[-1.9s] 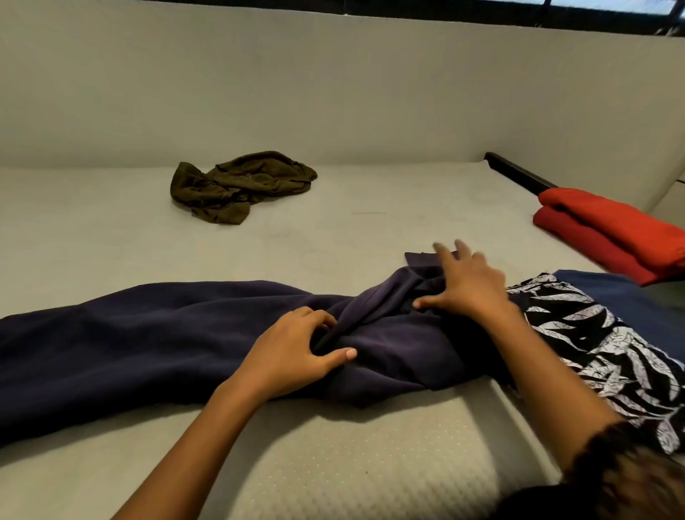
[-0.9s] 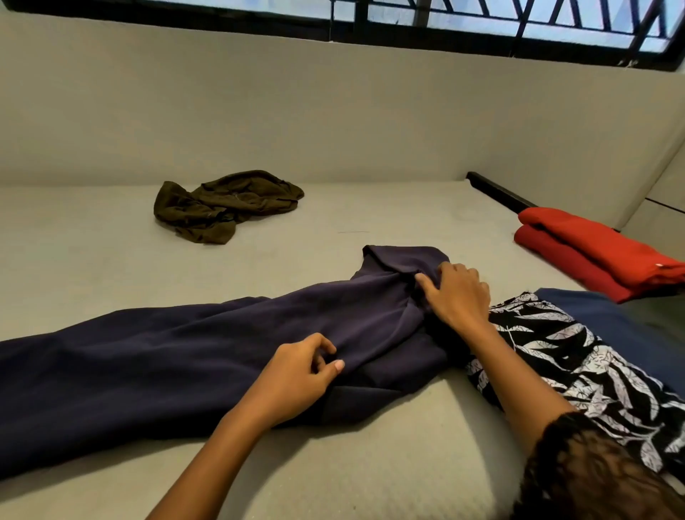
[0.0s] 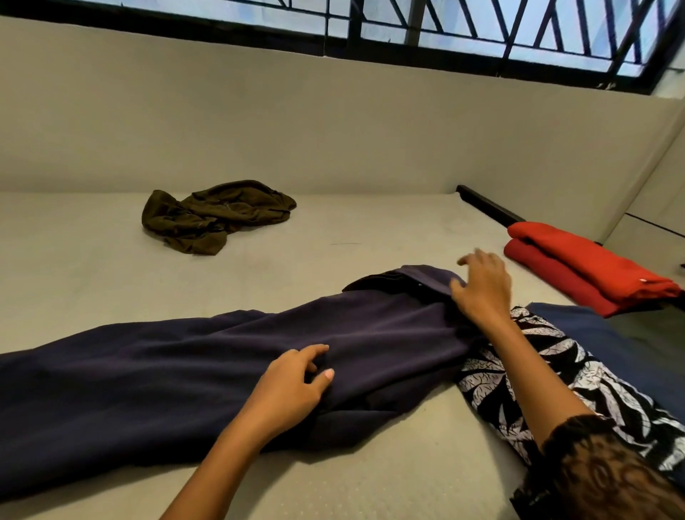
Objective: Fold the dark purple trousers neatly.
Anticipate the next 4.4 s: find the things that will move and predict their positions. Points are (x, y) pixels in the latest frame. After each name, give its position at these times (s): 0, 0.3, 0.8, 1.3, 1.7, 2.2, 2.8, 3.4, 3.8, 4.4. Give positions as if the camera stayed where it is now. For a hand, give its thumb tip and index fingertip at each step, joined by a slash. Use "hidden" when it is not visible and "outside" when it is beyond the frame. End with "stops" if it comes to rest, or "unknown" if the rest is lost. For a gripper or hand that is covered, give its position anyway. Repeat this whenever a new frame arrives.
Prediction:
dark purple trousers: (225, 370) (221, 379) (225, 372) (162, 385) (197, 376) (169, 386) (241, 371) (231, 377) (230, 374) (249, 372)
left hand: (331, 360)/(327, 330) (346, 344)/(342, 323) (346, 345)/(335, 328) (240, 279)/(279, 302) (176, 321)/(194, 312) (80, 336)/(96, 320) (234, 333)/(214, 307) (368, 378)/(336, 313) (365, 388)/(356, 332) (392, 376)/(370, 321)
right hand: (453, 279)/(461, 263) (391, 277)/(397, 271) (486, 206)/(483, 208) (254, 377)/(250, 317) (329, 380)/(316, 320) (346, 358)/(305, 321) (418, 292)/(435, 298) (542, 212)/(558, 211) (474, 291)/(484, 281) (515, 303)/(568, 291)

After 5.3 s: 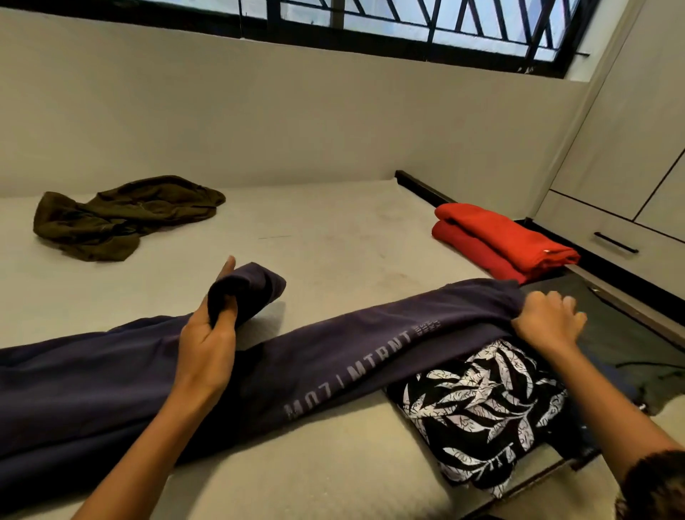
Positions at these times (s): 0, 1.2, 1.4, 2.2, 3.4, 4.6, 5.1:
dark purple trousers: (246, 375) (192, 382) (198, 389) (191, 381) (127, 395) (70, 402) outside
left hand: (231, 285)/(230, 249) (310, 400)/(316, 347) (316, 394)/(305, 345) (296, 346)/(285, 312) (251, 455)/(270, 377) (146, 446)/(178, 364) outside
right hand: (525, 320)/(536, 311) (335, 311)/(335, 306) (402, 279)/(406, 281) (493, 276)/(525, 281) (285, 320)/(285, 326) (350, 288)/(352, 297) outside

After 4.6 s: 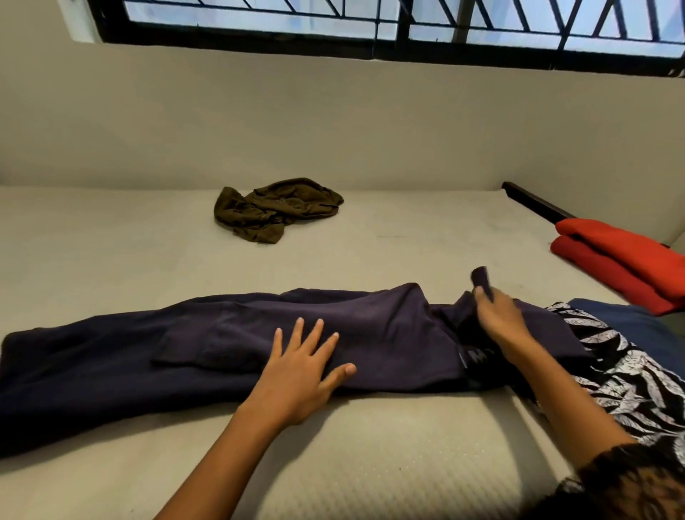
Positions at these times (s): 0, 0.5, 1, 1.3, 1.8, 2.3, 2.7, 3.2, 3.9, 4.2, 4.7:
dark purple trousers: (255, 341) (211, 353) (267, 347) (229, 360) (227, 357) (203, 344) (233, 356) (290, 331) (290, 347) (313, 349) (307, 359)
left hand: (354, 371)/(339, 325) (162, 329)/(151, 332) (144, 347)/(145, 327) (159, 356)/(133, 328) outside (129, 343)/(106, 293) (241, 420)/(229, 328) (336, 431)/(335, 335) (440, 328)/(430, 306) (459, 332)/(442, 309) (439, 333)/(412, 300)
right hand: (482, 285)/(478, 296) (212, 221)/(224, 184) (186, 376)/(182, 322) (207, 253)/(200, 248) (4, 399)/(19, 356) (131, 391)/(133, 357) (331, 304)/(352, 292) (429, 305)/(423, 278) (462, 376)/(450, 326) (481, 385)/(452, 368) (440, 339)/(433, 315)

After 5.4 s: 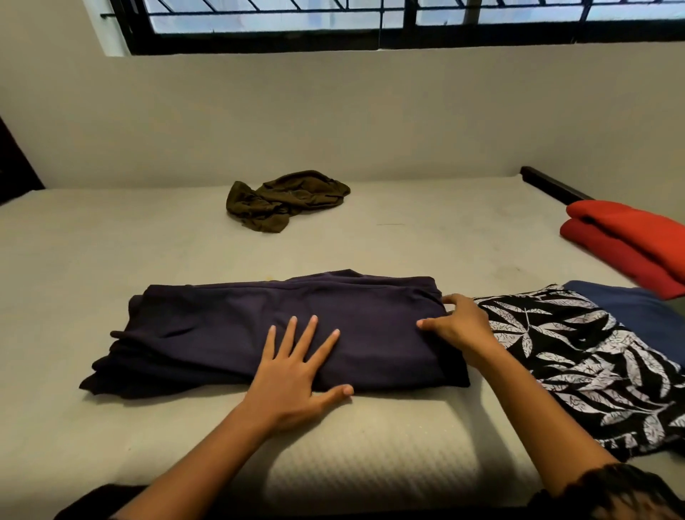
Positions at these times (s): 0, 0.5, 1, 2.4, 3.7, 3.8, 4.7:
dark purple trousers: (289, 327) (241, 321) (236, 329) (248, 331) (236, 331) (238, 330) (222, 330)
left hand: (353, 387)/(340, 325) (327, 374)/(329, 331) (235, 294)/(233, 276) (321, 373)/(333, 354) (268, 322)/(260, 295) (268, 319)/(257, 293) (313, 289)/(314, 269)
right hand: (416, 321)/(440, 299) (304, 261)/(318, 219) (247, 340)/(263, 298) (348, 261)/(342, 255) (263, 270)/(266, 272) (272, 265)/(267, 264) (339, 333)/(347, 337)

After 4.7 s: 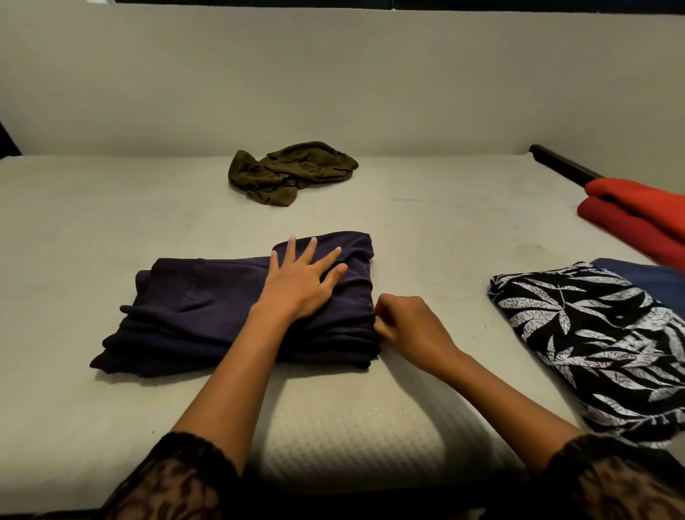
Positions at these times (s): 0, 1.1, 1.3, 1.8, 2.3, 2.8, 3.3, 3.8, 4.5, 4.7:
dark purple trousers: (246, 306) (253, 311) (253, 310) (257, 301) (257, 300) (259, 301) (244, 303) (155, 306) (175, 315) (188, 321)
left hand: (343, 264)/(340, 243) (372, 281)/(359, 260) (375, 271)/(363, 245) (367, 233)/(358, 237) (375, 244)/(360, 226) (308, 346)/(290, 290) (279, 317)/(284, 297) (13, 293)/(123, 279) (155, 281)/(169, 269) (219, 249)/(233, 235)
right hand: (371, 309)/(378, 314) (349, 353)/(356, 354) (338, 365)/(360, 362) (358, 351)/(372, 354) (343, 377)/(388, 353) (313, 332)/(357, 290) (324, 284)/(331, 280) (74, 265)/(123, 236) (233, 344)/(227, 332) (246, 340)/(239, 323)

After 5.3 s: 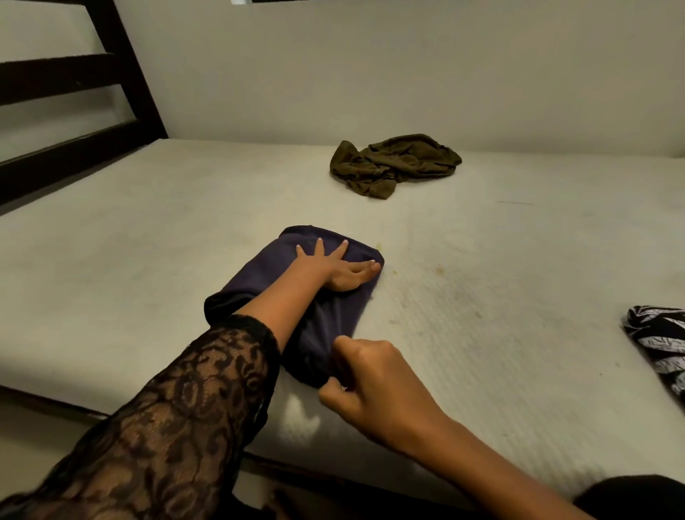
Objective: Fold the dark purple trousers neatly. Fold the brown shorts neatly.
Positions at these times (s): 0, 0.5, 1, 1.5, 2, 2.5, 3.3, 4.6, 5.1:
dark purple trousers: (310, 300) (293, 304) (278, 303) (276, 297) (257, 301) (271, 307) (384, 277) outside outside
left hand: (379, 270)/(367, 259) (318, 297)/(304, 258) (325, 316)/(290, 256) (320, 322)/(280, 258) (291, 323)/(253, 275) (255, 270)/(255, 268) (341, 231)/(343, 245) outside (474, 197)/(454, 193)
right hand: (319, 378)/(337, 376) (304, 347)/(313, 307) (293, 232)/(301, 230) (293, 207)/(298, 213) (261, 286)/(271, 253) (272, 297)/(294, 255) (404, 266)/(435, 243) outside (499, 192)/(508, 163)

